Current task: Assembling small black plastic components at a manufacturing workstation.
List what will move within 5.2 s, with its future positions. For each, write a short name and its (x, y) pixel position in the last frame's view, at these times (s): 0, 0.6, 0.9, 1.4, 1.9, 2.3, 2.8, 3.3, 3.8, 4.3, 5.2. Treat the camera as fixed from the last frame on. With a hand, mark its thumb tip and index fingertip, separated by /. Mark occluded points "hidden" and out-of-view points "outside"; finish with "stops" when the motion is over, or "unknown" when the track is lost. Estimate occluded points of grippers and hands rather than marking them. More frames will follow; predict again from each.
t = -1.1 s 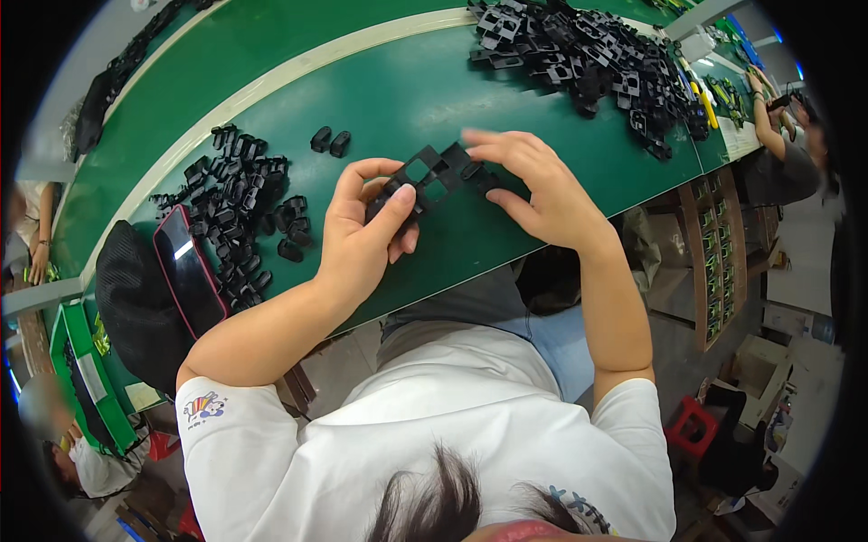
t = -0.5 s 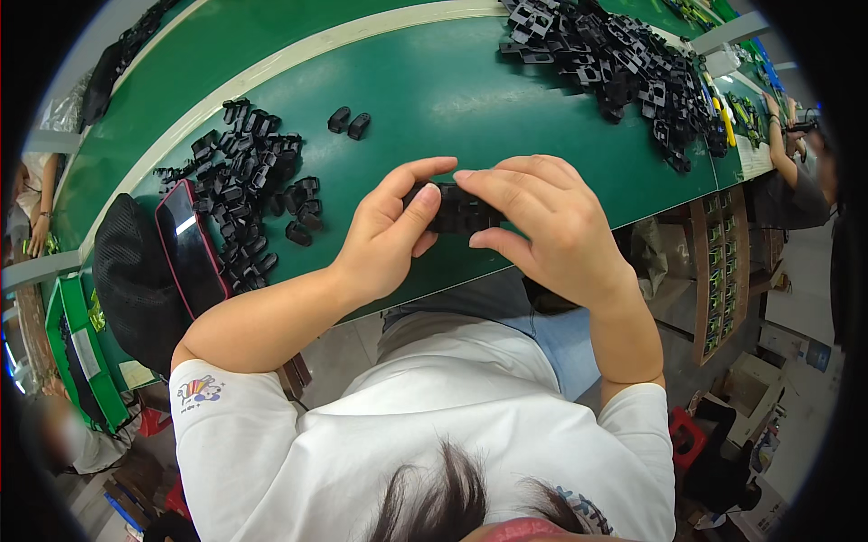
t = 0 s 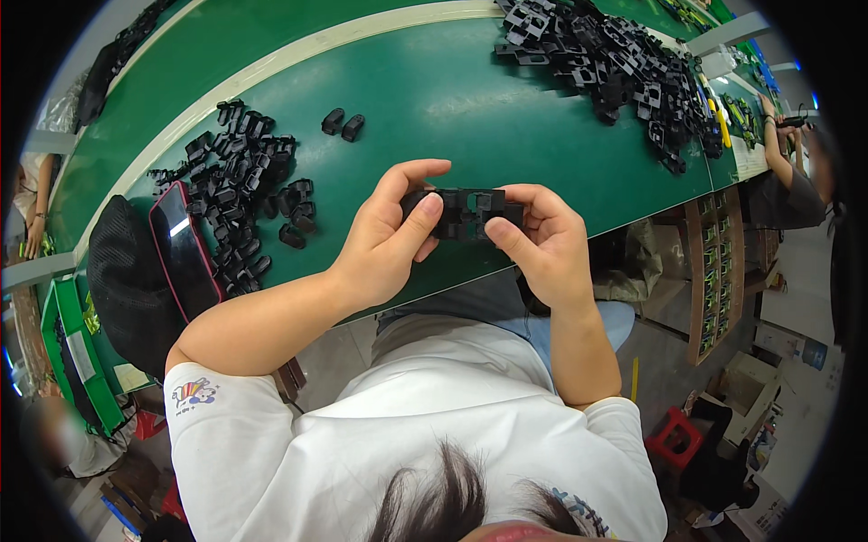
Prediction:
black plastic frame with cutouts: (464, 214) (463, 224) (462, 226) (465, 222) (461, 222) (448, 212) (451, 210) (451, 209) (444, 194) (487, 203) (188, 3)
left hand: (434, 196)/(447, 172) (443, 205)/(454, 178) (441, 203)/(451, 177) (438, 204)/(447, 173) (440, 214)/(447, 181) (423, 205)/(431, 174) (419, 203)/(424, 180) (417, 195)/(421, 188) (408, 182)/(413, 166) (456, 233)/(475, 179) (197, 10)/(173, 21)
right hand: (487, 226)/(492, 197) (487, 242)/(504, 215) (477, 256)/(499, 221) (486, 225)/(501, 194) (479, 225)/(485, 208) (467, 213)/(467, 200) (466, 216)/(471, 205) (475, 212)/(475, 202) (472, 199)/(471, 186) (525, 198)/(518, 184) (528, 192)/(540, 189)

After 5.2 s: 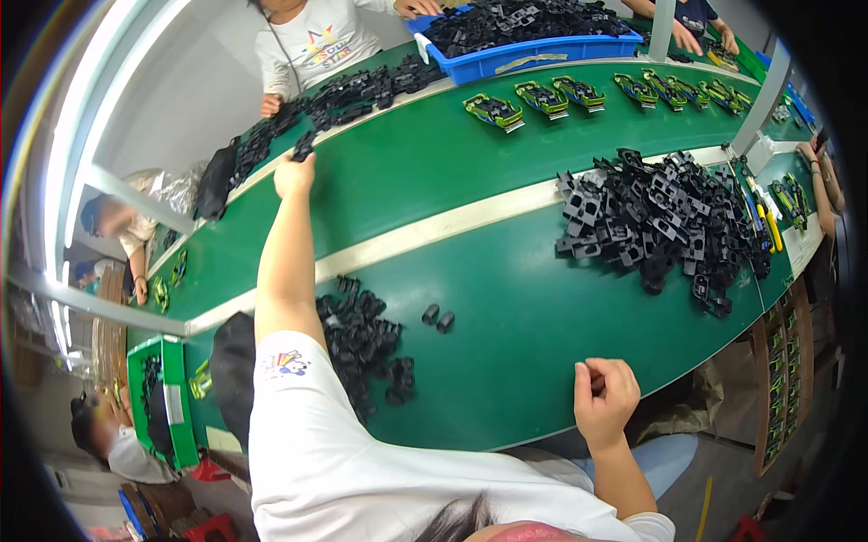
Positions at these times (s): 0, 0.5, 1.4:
left hand: (314, 155)/(292, 158) (308, 149)/(299, 165) (534, 427)/(534, 414)
right hand: (583, 367)/(592, 365) (578, 365)/(585, 369) (690, 343)/(696, 331)

